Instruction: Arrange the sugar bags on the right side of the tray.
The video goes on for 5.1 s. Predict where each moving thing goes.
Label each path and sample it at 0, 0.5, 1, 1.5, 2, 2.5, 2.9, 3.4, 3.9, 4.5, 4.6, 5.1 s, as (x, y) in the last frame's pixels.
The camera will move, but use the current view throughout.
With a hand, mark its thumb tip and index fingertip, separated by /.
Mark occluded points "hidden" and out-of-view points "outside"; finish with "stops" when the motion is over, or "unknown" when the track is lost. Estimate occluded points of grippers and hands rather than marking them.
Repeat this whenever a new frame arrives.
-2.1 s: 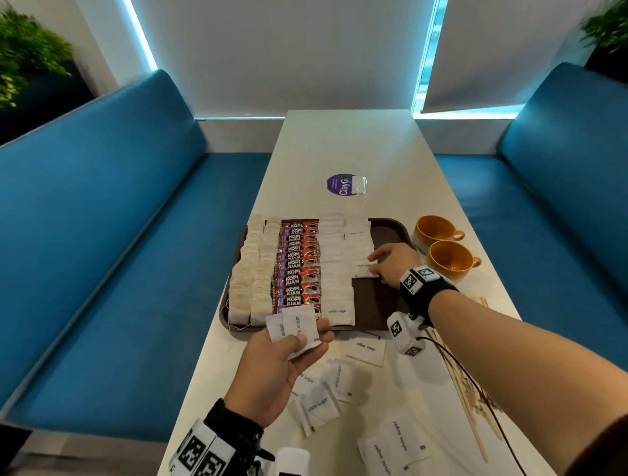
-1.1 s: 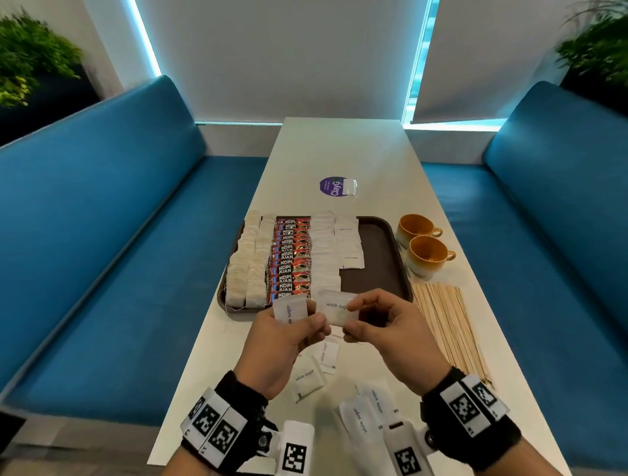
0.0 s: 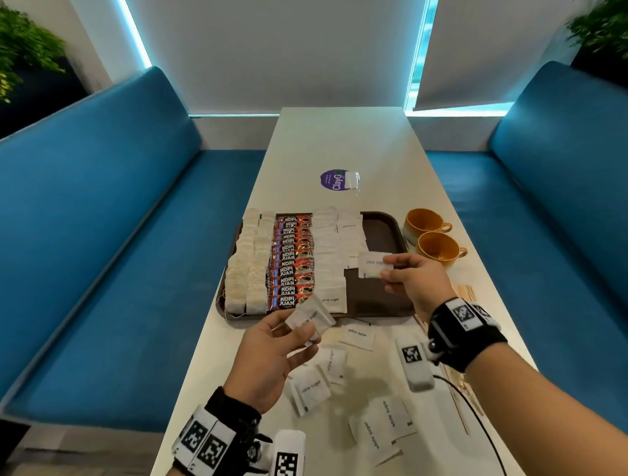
white sugar packet: (374, 264) (354, 267) (358, 268) (358, 268) (358, 268) (358, 268) hidden hidden hidden hidden hidden hidden
white sugar packet: (310, 317) (307, 309) (309, 308) (334, 312) (343, 331) (341, 320) (363, 288) (357, 272) stops
white sugar packet: (357, 335) (357, 335) (357, 335) (357, 335) (357, 335) (357, 335) (357, 335) (357, 335) (357, 335) (361, 355) (362, 359) (369, 361)
bunch of white sugar packets: (310, 389) (310, 389) (310, 389) (310, 389) (310, 389) (310, 389) (310, 389) (310, 389) (310, 389) (317, 391) (317, 389) (290, 399)
left hand: (311, 325)/(306, 310) (296, 320)/(293, 310) (303, 330)/(298, 307) (326, 334)/(316, 325) (325, 331)/(329, 319) (330, 339)/(326, 308) (330, 330)/(324, 301) (357, 344)/(341, 302) (307, 335)/(326, 313) (322, 406)/(314, 365) (320, 403)/(313, 356) (284, 409)/(286, 400)
right hand: (384, 274)/(383, 262) (359, 270)/(360, 262) (356, 254)/(357, 249) (353, 330)/(352, 320) (355, 341)/(354, 325) (358, 336)/(357, 309) (372, 300)/(373, 274) (368, 274)/(364, 260) (361, 272)/(358, 268) (359, 368)/(355, 361) (355, 366)/(354, 335) (369, 370)/(367, 358)

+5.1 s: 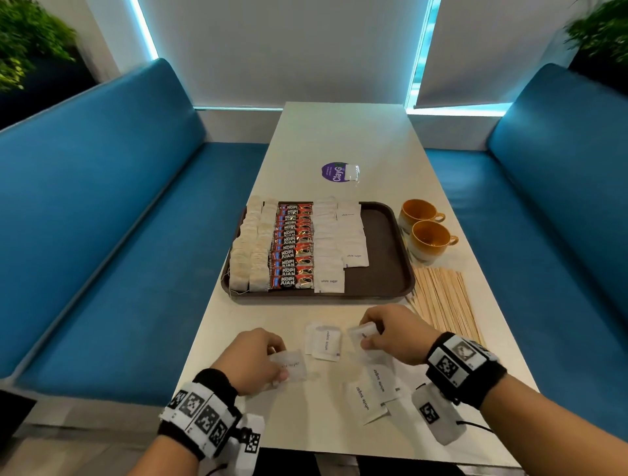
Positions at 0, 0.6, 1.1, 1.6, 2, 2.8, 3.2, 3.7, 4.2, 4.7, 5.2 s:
white sugar packet: (362, 335) (383, 374) (384, 369) (390, 356) (395, 344) hidden hidden hidden hidden hidden hidden
white sugar packet: (325, 342) (334, 351) (321, 351) hidden hidden hidden hidden hidden hidden hidden hidden
bunch of white sugar packets: (289, 366) (327, 347) (318, 345) (364, 397) (361, 396) (338, 331) (322, 323) (325, 311) (321, 323) (318, 308) (324, 318)
white sugar packet: hidden hidden hidden hidden hidden hidden (347, 323) (357, 266) stops
left hand: (283, 375)/(285, 366) (328, 348)/(327, 330) (311, 351)/(310, 345) (360, 395)/(370, 382) (349, 389)/(360, 375) (351, 342)/(348, 321) (338, 320)/(339, 313) (333, 313)/(338, 306) (331, 329)/(336, 317) (326, 322)/(334, 306) (347, 328)/(343, 311)
right hand: (362, 342)/(360, 332) (381, 390)/(371, 360) (381, 386)/(380, 361) (390, 371)/(391, 359) (394, 352)/(397, 341) (356, 335)/(355, 328) (355, 333)/(359, 324) (368, 271)/(370, 260) (357, 267)/(362, 261) (349, 254)/(352, 258) (349, 328)/(349, 317)

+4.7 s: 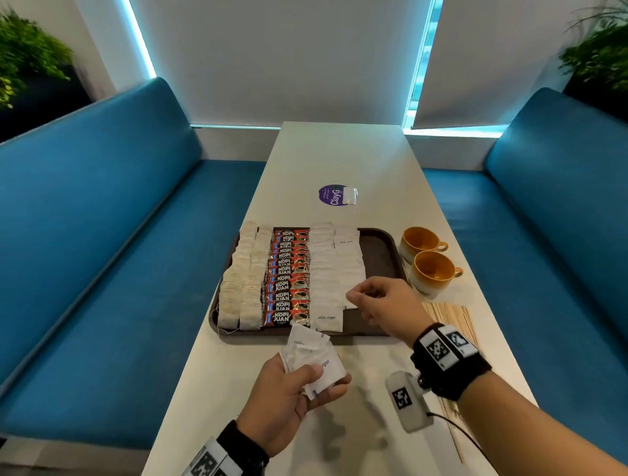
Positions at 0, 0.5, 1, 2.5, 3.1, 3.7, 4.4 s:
bunch of white sugar packets: (314, 359) (320, 374) (312, 390) (297, 372) (315, 373) (320, 391) (320, 410)
white sugar packet: hidden (345, 372) (359, 374) (355, 306) (358, 312) stops
left hand: (323, 373)/(332, 353) (346, 386)/(342, 361) (320, 365)/(335, 349) (311, 382)/(320, 360) (331, 392)/(339, 370) (348, 392)/(351, 373) (341, 393)/(347, 373)
right hand: (348, 292)/(352, 296) (348, 384)/(349, 371) (370, 377)/(376, 354) (352, 309)/(358, 301) (342, 363)/(345, 349) (362, 388)/(362, 381) (371, 388)/(366, 362)

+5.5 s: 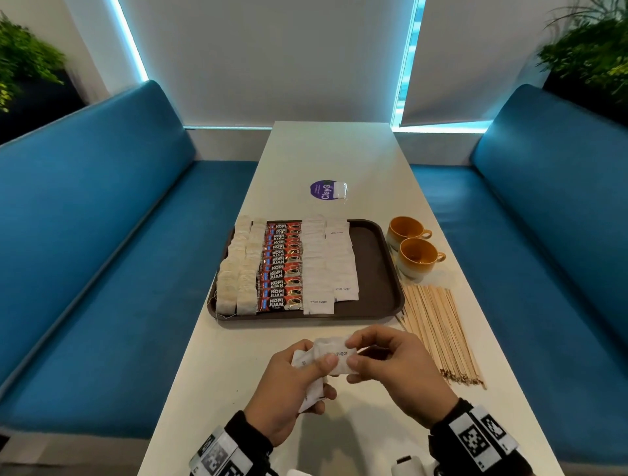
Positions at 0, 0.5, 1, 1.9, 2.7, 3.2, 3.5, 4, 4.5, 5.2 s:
bunch of white sugar packets: (308, 377) (302, 374) (298, 369) (310, 358) (298, 351) (288, 362) (294, 377) (288, 375) (300, 363) (294, 356)
white sugar packet: (336, 355) (335, 346) (347, 297) (346, 300) (346, 300) (346, 300) hidden hidden hidden hidden
white sugar packet: hidden hidden hidden hidden (341, 355) (333, 360) (350, 308) (344, 302) stops
left hand: (338, 356)/(330, 361) (305, 333)/(321, 349) (303, 371)/(316, 350) (321, 361)/(322, 342) (325, 363)/(321, 344) (308, 342)/(310, 354) (306, 358)/(314, 355) (294, 374)/(308, 358) (309, 370)/(316, 355) (328, 380)/(318, 355)
right hand: (352, 362)/(351, 352) (348, 353)/(346, 324) (355, 301)/(353, 289) (325, 333)/(323, 321) (353, 369)/(352, 350) (349, 372)/(344, 342) (361, 316)/(360, 301) (353, 305)/(350, 300) (328, 323)/(328, 318) (352, 363)/(348, 347)

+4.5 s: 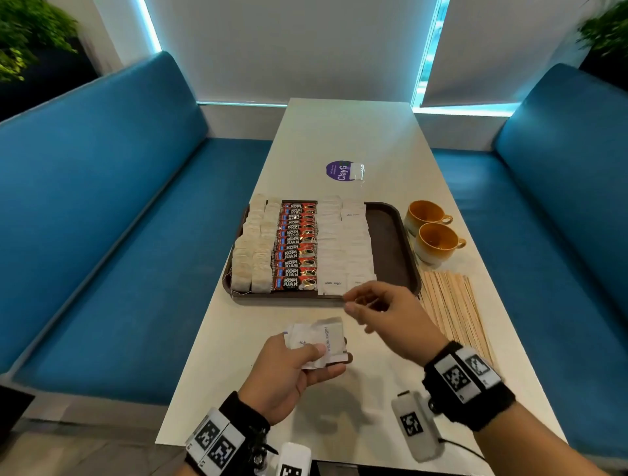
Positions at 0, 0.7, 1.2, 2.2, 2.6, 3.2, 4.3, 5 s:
bunch of white sugar packets: (316, 343) (310, 335) (295, 338) (293, 344) (296, 343) (316, 342) (308, 320) hidden
white sugar packet: hidden (356, 344) (371, 300) (361, 285) (361, 285) (367, 286) (367, 286) hidden
white sugar packet: hidden hidden hidden hidden hidden (351, 338) (359, 319) (366, 285)
left hand: (325, 350)/(332, 335) (344, 360)/(335, 335) (312, 335)/(314, 324) (309, 341)/(314, 331) (301, 348)/(315, 329) (340, 340)/(346, 333) (345, 338)/(333, 325) (344, 296)/(354, 296)
right hand: (346, 304)/(346, 299) (369, 345)/(365, 329) (379, 305)/(376, 293) (371, 289)/(366, 284) (367, 288)/(368, 279) (352, 334)/(356, 315) (362, 329)/(363, 305) (370, 290)/(369, 284)

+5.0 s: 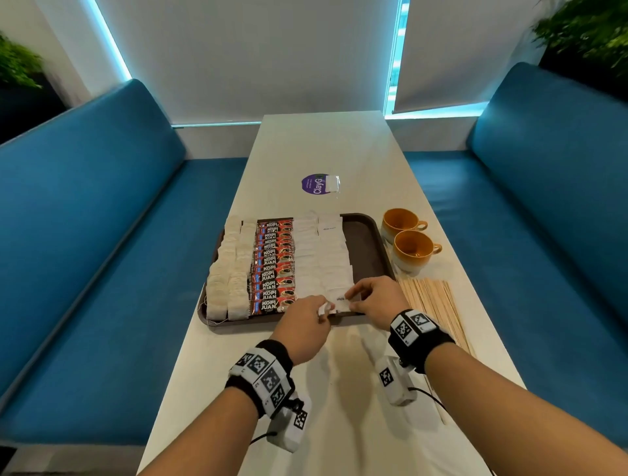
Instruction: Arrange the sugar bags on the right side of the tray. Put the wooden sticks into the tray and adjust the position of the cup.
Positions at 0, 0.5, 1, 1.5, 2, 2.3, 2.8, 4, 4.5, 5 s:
white sugar packet: (324, 309) (326, 310) (309, 310) (317, 331) (331, 348) (327, 352) (310, 306) stops
left hand: (321, 315)/(331, 314) (324, 317)/(331, 299) (317, 322)/(323, 325) (321, 346)/(307, 330) (310, 373)/(321, 337) (312, 357)/(296, 357) (299, 306)/(301, 299) (302, 323)/(295, 305) (302, 328)/(296, 306) (308, 329)/(310, 311)
right hand: (349, 305)/(347, 300) (350, 301)/(351, 295) (350, 294)/(348, 289) (327, 338)/(337, 320) (337, 334)/(333, 323) (327, 336)/(331, 319) (319, 298)/(323, 286) (335, 288)/(362, 272) (332, 294)/(360, 278) (366, 297)/(383, 281)

